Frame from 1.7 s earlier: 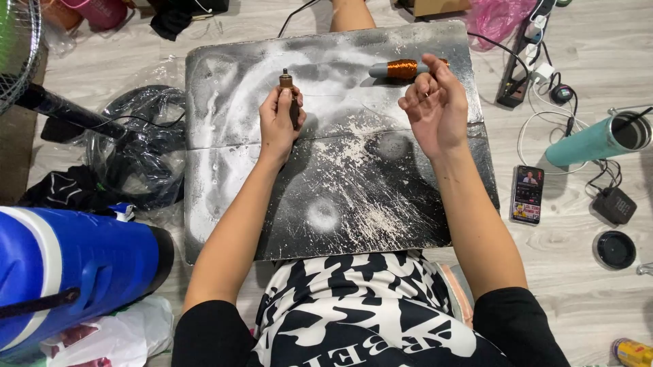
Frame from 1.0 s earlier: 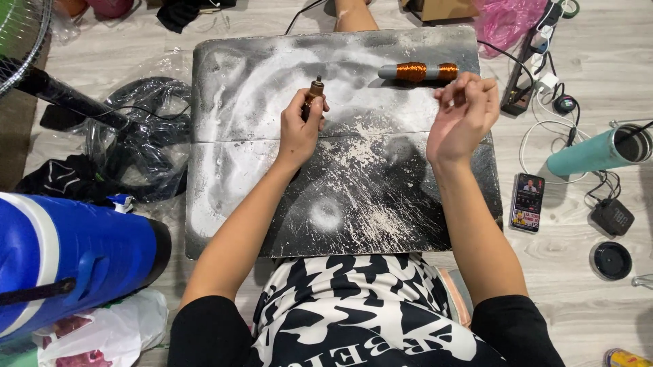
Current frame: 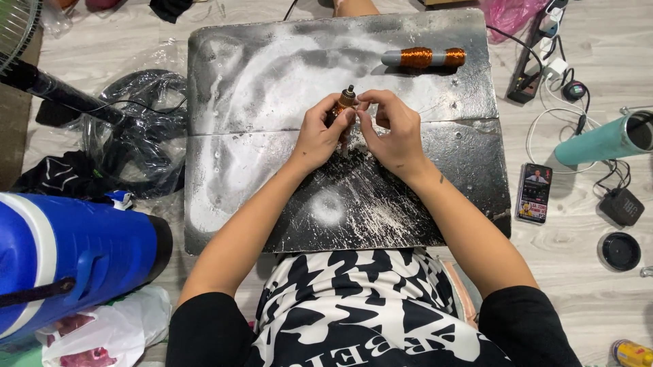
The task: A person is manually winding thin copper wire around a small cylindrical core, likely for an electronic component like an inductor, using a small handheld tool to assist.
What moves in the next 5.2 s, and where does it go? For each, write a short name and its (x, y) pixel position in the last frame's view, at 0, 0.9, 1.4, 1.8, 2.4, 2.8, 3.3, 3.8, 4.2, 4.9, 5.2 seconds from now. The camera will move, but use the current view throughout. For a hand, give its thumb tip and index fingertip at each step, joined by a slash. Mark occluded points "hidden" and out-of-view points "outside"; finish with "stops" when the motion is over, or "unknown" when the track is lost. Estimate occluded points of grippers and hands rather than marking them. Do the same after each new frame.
left hand: (349, 107)/(357, 104) (348, 112)/(347, 103) (352, 116)/(349, 101) (353, 116)/(349, 99) (354, 118)/(350, 100) (351, 114)/(346, 98) (352, 116)/(347, 108) stops
right hand: (361, 107)/(358, 97) (367, 114)/(362, 100) (372, 113)/(363, 101) (370, 110)/(376, 111) (362, 114)/(376, 131) (359, 124)/(366, 125) (367, 119)/(368, 112) (367, 122)/(364, 115) (364, 120)/(356, 112) stops

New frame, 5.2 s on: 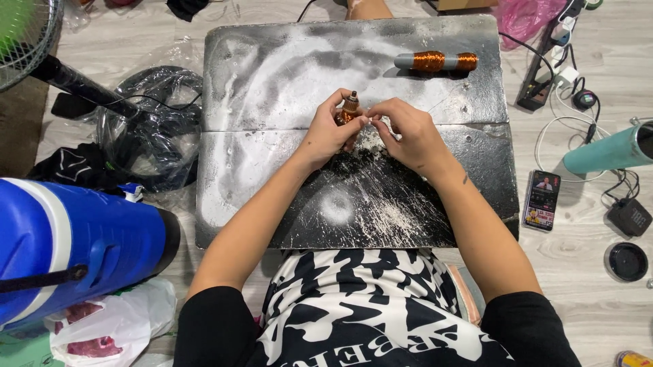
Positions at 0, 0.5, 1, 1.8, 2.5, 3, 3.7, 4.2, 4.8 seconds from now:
small copper-wound motor armature: (348, 115) (349, 117) (351, 119) (351, 121) (343, 115) (343, 117) (336, 115) (332, 115) (340, 118)
left hand: (364, 118)/(358, 106) (364, 122)/(359, 106) (367, 123)/(363, 107) (368, 126)/(362, 105) (364, 123)/(354, 106) (365, 122)/(356, 105) (353, 116)/(347, 98) (355, 113)/(346, 99) (362, 125)/(354, 106)
right hand: (377, 117)/(368, 112) (375, 126)/(368, 116) (379, 124)/(370, 114) (383, 117)/(378, 103) (381, 124)/(374, 115) (383, 123)/(375, 115) (385, 121)/(377, 116) (386, 124)/(377, 112) (380, 130)/(373, 124)

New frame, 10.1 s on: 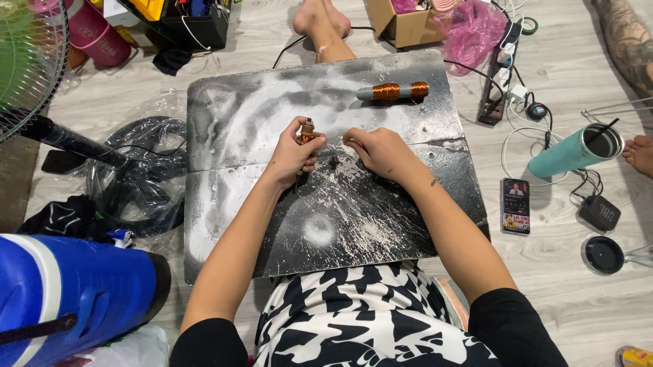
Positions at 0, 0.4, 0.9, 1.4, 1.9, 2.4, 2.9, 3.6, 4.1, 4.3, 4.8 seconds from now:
small copper-wound motor armature: (305, 141) (302, 141) (302, 140) (304, 140) (309, 142) (314, 144) (313, 143) (317, 145) stops
left hand: (324, 140)/(313, 130) (322, 141)/(311, 127) (321, 139)/(310, 127) (319, 142)/(313, 128) (326, 144)/(316, 130) (326, 150)/(324, 136) (326, 145)/(321, 134) (329, 141)/(328, 147) (332, 146)/(330, 153) stops
right hand: (352, 142)/(348, 141) (348, 143)/(345, 143) (348, 144)/(344, 142) (351, 146)/(347, 144) (347, 151)/(338, 138) (332, 155)/(329, 149) (340, 150)/(339, 115) (338, 147)/(332, 144) (338, 151)/(332, 145) (340, 155)/(331, 146) (338, 158)/(332, 150)

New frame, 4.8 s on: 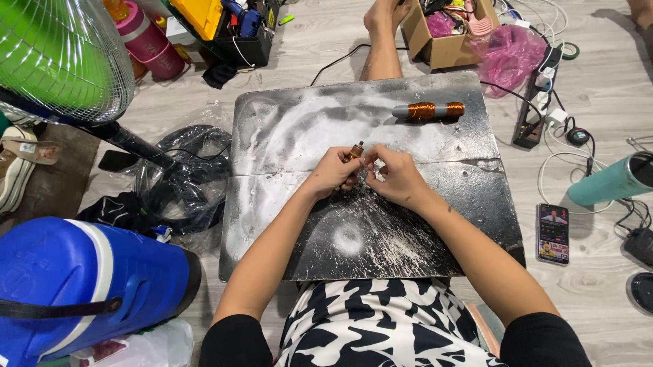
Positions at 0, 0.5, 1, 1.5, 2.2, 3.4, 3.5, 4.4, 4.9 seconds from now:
small copper-wound motor armature: (350, 160) (351, 161) (359, 183) (357, 182) (358, 172) (357, 159) stops
left hand: (364, 161)/(363, 168) (364, 165)/(362, 172) (359, 184)/(371, 192) (369, 180)/(370, 185) (366, 167)/(366, 172) (364, 157)/(365, 158) (363, 157)/(365, 159) (371, 161)/(368, 164) (371, 163)/(368, 166)
right hand: (370, 169)/(365, 161) (376, 169)/(371, 155) (376, 174)/(364, 158) (375, 174)/(370, 166) (377, 170)/(382, 165) (379, 168)/(382, 164) stops

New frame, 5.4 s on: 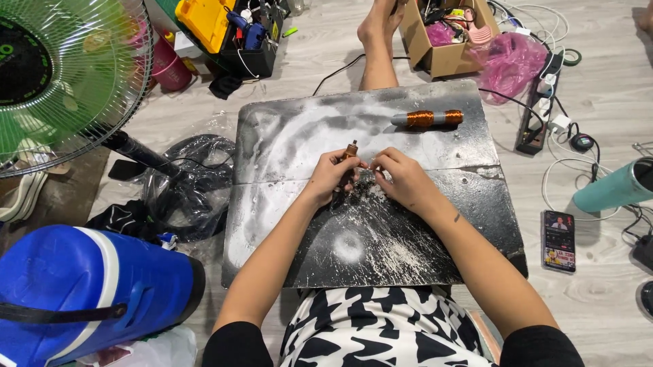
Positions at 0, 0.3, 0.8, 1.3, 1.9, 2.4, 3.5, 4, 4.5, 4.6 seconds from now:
small copper-wound motor armature: (347, 164) (344, 164) (341, 163) (342, 165) (340, 161) (334, 159) (315, 152) (311, 151) (303, 149) (303, 149)
left hand: (358, 160)/(360, 162) (355, 155)/(355, 158) (349, 152)/(351, 155) (351, 150)/(352, 155) (350, 150)/(352, 154) (337, 143)/(339, 146) (315, 137)/(315, 139) (311, 134)/(310, 139) (305, 132)/(303, 136) (305, 132)/(303, 136)
right hand: (377, 173)/(373, 168) (380, 164)/(376, 162) (374, 163)/(372, 162) (377, 157)/(374, 155) (372, 164)/(370, 163) (372, 170)/(364, 167) (408, 143)/(427, 103) (452, 133)/(434, 125) (474, 110)/(455, 121) (476, 110)/(456, 118)

